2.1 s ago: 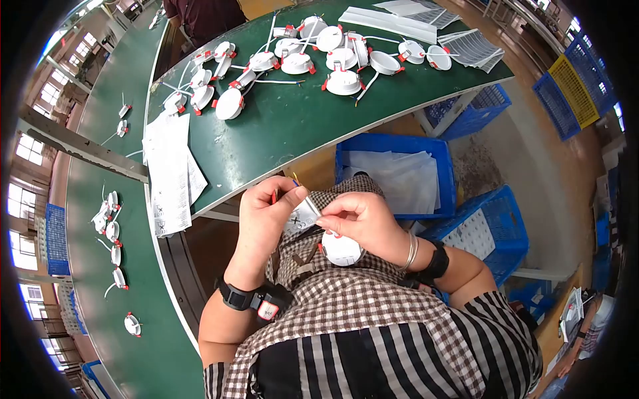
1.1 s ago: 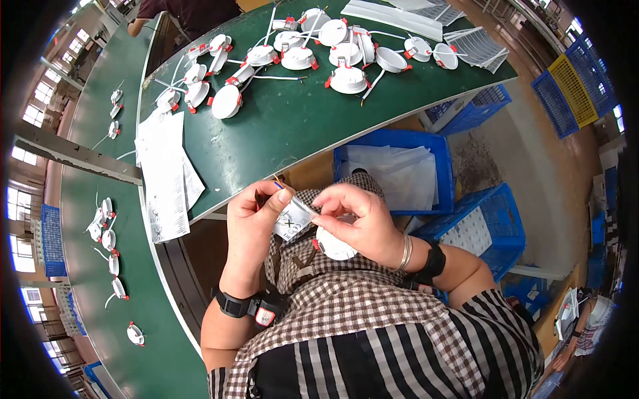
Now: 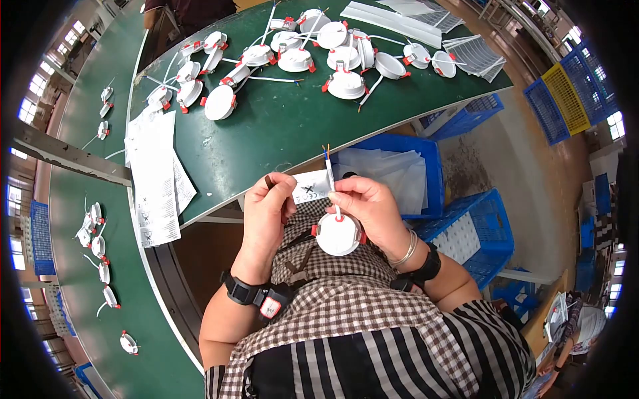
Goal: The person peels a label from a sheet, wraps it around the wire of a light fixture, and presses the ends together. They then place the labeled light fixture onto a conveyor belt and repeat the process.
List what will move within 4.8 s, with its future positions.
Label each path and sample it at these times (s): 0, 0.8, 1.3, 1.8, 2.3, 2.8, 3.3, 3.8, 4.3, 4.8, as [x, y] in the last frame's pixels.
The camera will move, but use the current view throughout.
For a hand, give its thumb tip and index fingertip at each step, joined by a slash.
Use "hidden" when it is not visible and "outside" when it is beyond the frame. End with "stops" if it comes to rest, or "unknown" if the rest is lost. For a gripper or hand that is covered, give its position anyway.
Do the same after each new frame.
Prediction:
white downlight with red clips and label: [338, 233] [376, 165] [458, 237] [437, 263] hidden hidden hidden hidden hidden hidden
white label sheet: [154, 182] [154, 182] [154, 182] [154, 182] [154, 182] [154, 182] [152, 185] [165, 169] stops
small red-handled blade: [269, 183] [244, 190] [246, 200] [290, 195] [286, 232] [132, 245] [141, 249] [137, 206] [142, 199] hidden
left hand: [289, 180]/[292, 185] [260, 181]/[268, 188] [258, 193]/[263, 199] [301, 190]/[304, 199] [274, 212]/[283, 208] [140, 233]/[130, 232] [145, 241]/[133, 234] [134, 211]/[132, 212] [140, 201]/[138, 204] [156, 209]/[146, 212]
right hand: [335, 196]/[330, 189] [380, 206]/[377, 204] [472, 235]/[472, 235] [446, 256]/[444, 254] [405, 207]/[400, 204] [257, 197]/[252, 194] [151, 203]/[148, 199] [161, 205]/[147, 190] [161, 204]/[147, 188] [145, 175]/[154, 174]

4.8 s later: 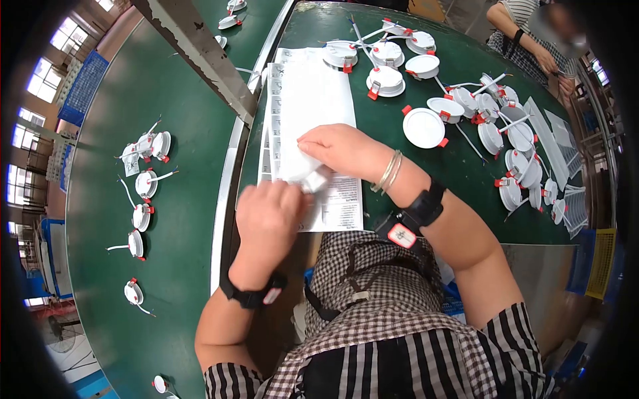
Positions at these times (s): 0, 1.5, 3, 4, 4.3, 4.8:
pair of white downlights: [139, 230] [139, 230] [146, 234] [140, 285] [135, 295] [192, 228]
silver printed label: [315, 181] [374, 293] [126, 364] [130, 356] [131, 357] [96, 315]
left hand: [306, 203]/[294, 203] [333, 306]/[339, 304] [134, 387]/[132, 387] [136, 380]/[133, 382] [131, 379]/[132, 378] [90, 330]/[92, 327]
right hand: [305, 148]/[311, 149] [424, 241]/[412, 233] [110, 233]/[109, 227] [103, 288]/[110, 291] [95, 283]/[101, 291] [131, 203]/[139, 210]

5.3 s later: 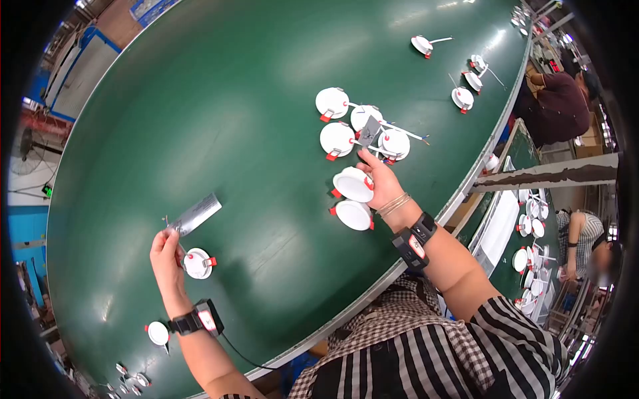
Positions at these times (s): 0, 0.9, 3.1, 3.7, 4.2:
white downlight with red clips: [198, 263] [443, 281] hidden [447, 328] [457, 318]
pair of white downlights: [353, 199] [459, 292] [507, 293] stops
silver printed label: [196, 215] [481, 330] hidden [484, 351] [497, 327]
left hand: [173, 233]/[175, 236] [480, 332]/[463, 324] unknown
right hand: [365, 150]/[358, 157] [466, 306]/[454, 297] unknown

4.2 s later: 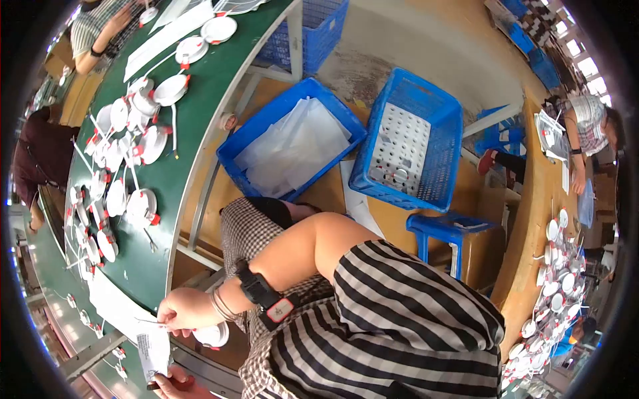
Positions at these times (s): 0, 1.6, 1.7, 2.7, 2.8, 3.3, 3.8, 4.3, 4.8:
white downlight with red clips: [211, 332] [214, 361] [215, 361] [212, 360] [211, 360] [211, 357] [205, 360] [203, 356] [202, 366]
silver printed label: [154, 354] [187, 346] [187, 346] [186, 344] [185, 344] [184, 352] [184, 349] [174, 354] [169, 357]
small red-handled blade: hidden hidden [195, 373] [192, 371] [192, 371] [188, 373] [190, 364] [188, 374] [177, 379]
right hand: [172, 329]/[169, 329] [193, 349]/[192, 347] [194, 349]/[191, 345] [185, 344]/[191, 345] [182, 341]/[188, 343] [181, 339]/[179, 328] [182, 345]/[178, 335] [180, 348]/[169, 334] [180, 353]/[177, 351]

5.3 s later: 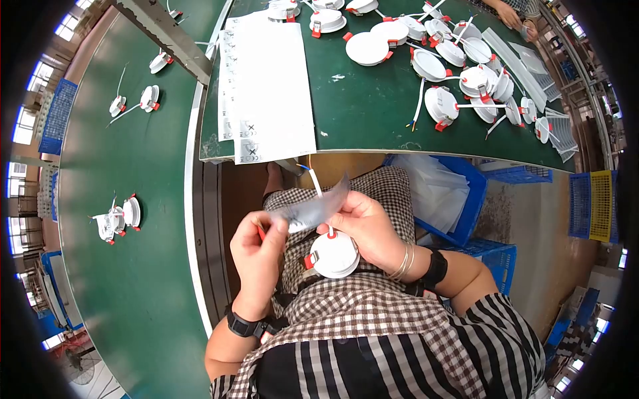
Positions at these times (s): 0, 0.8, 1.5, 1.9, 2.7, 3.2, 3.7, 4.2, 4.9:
white downlight with red clips: [333, 254] [322, 251] [319, 246] [318, 245] [311, 241] [305, 239] [297, 245] [294, 248] [291, 252]
silver printed label: [312, 210] [310, 198] [307, 191] [307, 190] [290, 193] [286, 192] [278, 199] [276, 202] [275, 205]
small red-handled blade: [262, 231] [259, 223] [257, 216] [257, 214] [258, 212] [256, 211] [248, 215] stops
left hand: [279, 220]/[276, 225] [279, 213]/[276, 219] [277, 206]/[273, 214] [277, 204]/[273, 212] [280, 202]/[274, 205] [273, 201]/[271, 206] [264, 205]/[263, 211] [263, 207]/[262, 212] [261, 209]/[261, 216]
right hand: [327, 215]/[321, 205] [317, 216]/[306, 209] [319, 202]/[306, 204] [318, 193]/[307, 203] [316, 198]/[310, 189] [303, 200]/[300, 196] [296, 203]/[294, 200] [292, 205]/[290, 202] [290, 207]/[287, 205]

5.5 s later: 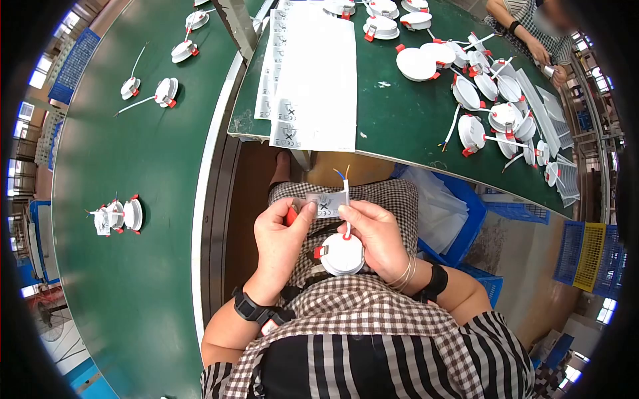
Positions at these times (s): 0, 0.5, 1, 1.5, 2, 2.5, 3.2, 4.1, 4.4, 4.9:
white downlight with red clips: [341, 254] [343, 254] [342, 256] [344, 259] [344, 260] [344, 260] [350, 259] [351, 258] [350, 257] [354, 253]
small red-handled blade: [292, 213] [269, 205] [296, 206] [293, 200] [289, 204] [291, 185] [320, 196] [294, 172] [283, 184] [293, 204]
left hand: [310, 207]/[309, 212] [285, 194]/[290, 193] [325, 209]/[317, 196] [318, 197]/[314, 197] [312, 201]/[310, 197] [309, 195]/[304, 174] [334, 213]/[329, 194] [308, 176]/[307, 177] [312, 187]/[306, 175] [323, 201]/[320, 199]
right hand: [346, 209]/[337, 205] [352, 204]/[343, 202] [347, 208]/[341, 206] [343, 215]/[337, 212] [343, 214]/[336, 211] [339, 215]/[332, 212] [341, 217]/[333, 217] [342, 218]/[334, 216] [346, 211]/[337, 211] [354, 202]/[349, 198]

